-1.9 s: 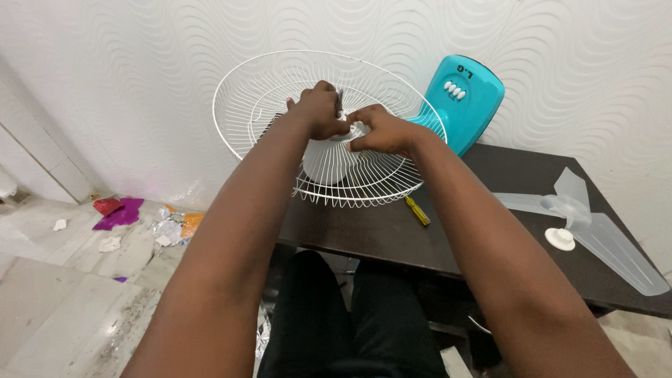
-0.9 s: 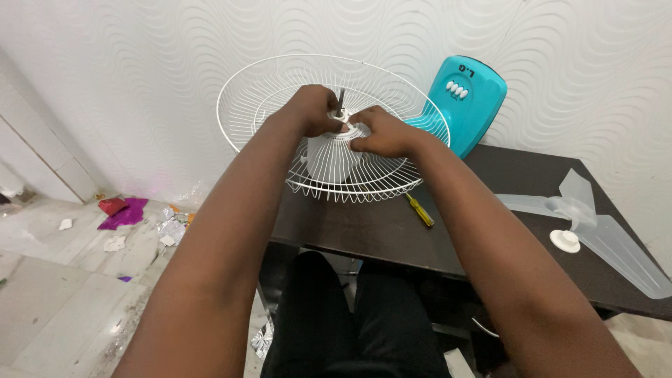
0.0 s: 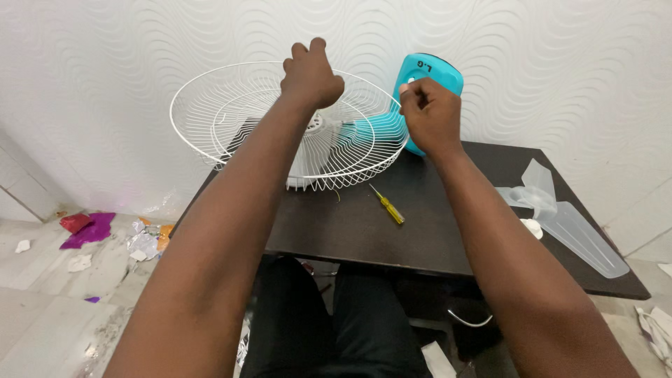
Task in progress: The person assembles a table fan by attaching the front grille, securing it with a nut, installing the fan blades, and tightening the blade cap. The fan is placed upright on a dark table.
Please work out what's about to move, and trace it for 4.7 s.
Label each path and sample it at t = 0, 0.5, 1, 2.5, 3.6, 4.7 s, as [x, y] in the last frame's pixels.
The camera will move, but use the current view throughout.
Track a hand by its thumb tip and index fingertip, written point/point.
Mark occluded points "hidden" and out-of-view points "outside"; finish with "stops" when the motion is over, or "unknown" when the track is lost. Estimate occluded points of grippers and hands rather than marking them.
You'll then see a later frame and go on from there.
translucent three-blade fan propeller: [536, 200] [536, 200] [536, 200] [508, 88] [305, 84] [296, 81]
left hand: [333, 84]/[317, 47] [438, 91]/[451, 58] [467, 198]/[479, 185] [464, 108]/[453, 92] [270, 76]/[243, 83] [248, 81]/[240, 84]
right hand: [401, 88]/[403, 100] [498, 123]/[497, 147] [559, 183]/[558, 192] [561, 101]/[552, 129] [371, 108]/[362, 95] [368, 110]/[357, 93]

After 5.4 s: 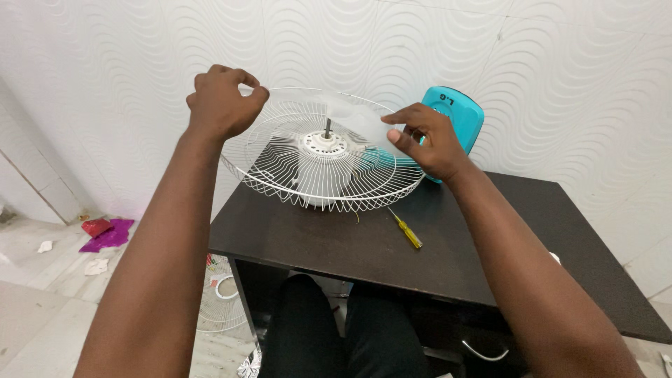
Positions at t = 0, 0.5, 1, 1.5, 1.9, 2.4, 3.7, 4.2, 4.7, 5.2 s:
translucent three-blade fan propeller: [332, 109] [332, 107] [332, 119] [332, 118] [332, 118] [333, 118] [350, 127] stops
white round blade cap: [554, 257] [554, 257] [554, 257] [554, 257] [554, 257] [554, 257] [554, 257] [554, 257] [556, 259] [519, 245]
left hand: [262, 97]/[253, 91] [296, 99]/[285, 82] [341, 138]/[318, 107] [330, 140]/[315, 122] [328, 127]/[320, 120] [307, 122]/[324, 118] [481, 129]/[485, 124] [501, 221]/[504, 214] [477, 245]/[478, 228] [492, 243]/[488, 229]
right hand: [385, 137]/[385, 123] [385, 130]/[384, 121] [388, 129]/[392, 122] [392, 136]/[398, 128] [393, 130]/[399, 128] [394, 133]/[397, 134] [507, 185]/[510, 194] [548, 245]/[568, 251] [526, 255]/[539, 241] [496, 245]/[501, 233]

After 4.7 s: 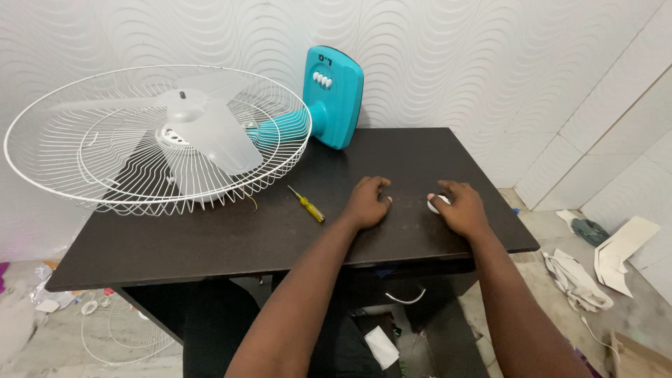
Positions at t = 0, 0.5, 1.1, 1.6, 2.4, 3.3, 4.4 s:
translucent three-blade fan propeller: [185, 103] [185, 103] [185, 103] [185, 103] [188, 118] [182, 114] [196, 118]
white round blade cap: [438, 203] [402, 198] [361, 116] [228, 90] [160, 99] [159, 94] [154, 102]
left hand: [389, 199]/[387, 183] [399, 195]/[395, 182] [388, 113]/[377, 93] [262, 65]/[255, 61] [201, 115]/[191, 97] [201, 118]/[179, 80] [182, 101]/[180, 92]
right hand: [431, 198]/[441, 182] [403, 195]/[406, 183] [380, 115]/[380, 103] [272, 91]/[279, 76] [211, 87]/[213, 82] [205, 100]/[210, 80] [201, 97]/[203, 92]

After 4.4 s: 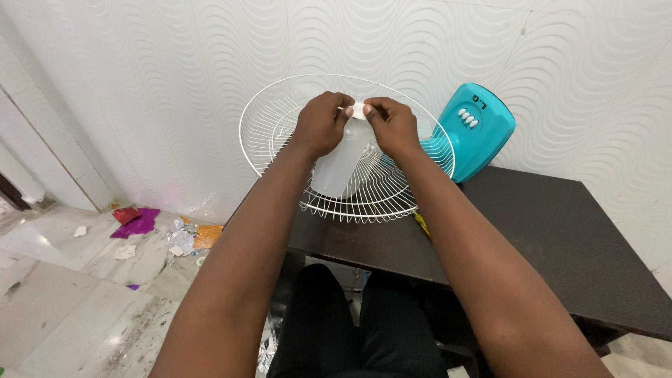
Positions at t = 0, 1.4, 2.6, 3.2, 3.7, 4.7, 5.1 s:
left hand: [350, 111]/[349, 103] [338, 116]/[345, 103] [348, 114]/[351, 103] [347, 121]/[350, 97] [345, 121]/[354, 99] [350, 126]/[345, 110] [347, 122]/[348, 106]
right hand: [365, 110]/[365, 106] [359, 125]/[366, 112] [359, 127]/[367, 119] [360, 128]/[369, 112] [360, 128]/[369, 115] [369, 129]/[369, 109] [369, 130]/[367, 113]

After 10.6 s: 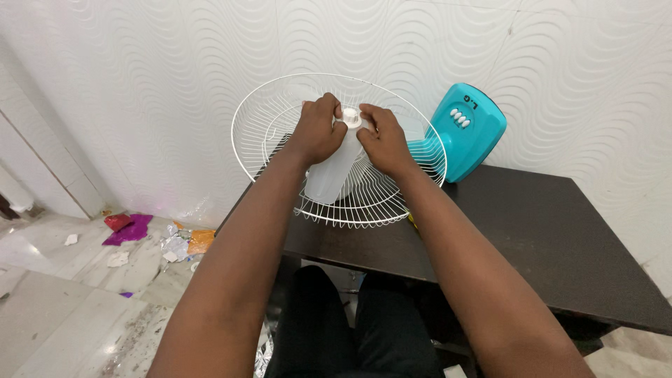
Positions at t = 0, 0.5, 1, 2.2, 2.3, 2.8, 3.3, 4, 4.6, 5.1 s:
translucent three-blade fan propeller: [351, 131] [350, 132] [350, 133] [353, 133] [353, 132] [359, 137] [357, 142] [356, 133] [357, 136] [357, 144]
white round blade cap: [351, 117] [349, 115] [350, 117] [354, 117] [354, 116] [357, 114] [357, 114] [356, 114] [359, 118] [366, 121]
left hand: [338, 127]/[337, 114] [353, 121]/[336, 113] [354, 118]/[349, 111] [356, 116]/[353, 107] [356, 115]/[352, 107] [362, 118]/[342, 105] [365, 115]/[343, 105] [361, 115]/[355, 106] [360, 119]/[344, 104] [363, 115]/[343, 110]
right hand: [361, 132]/[363, 111] [361, 132]/[363, 120] [360, 133]/[365, 126] [363, 132]/[367, 131] [363, 132]/[366, 133] [365, 133]/[369, 139] [366, 133]/[369, 137] [364, 129]/[368, 134] [363, 129]/[370, 124] [365, 129]/[370, 136]

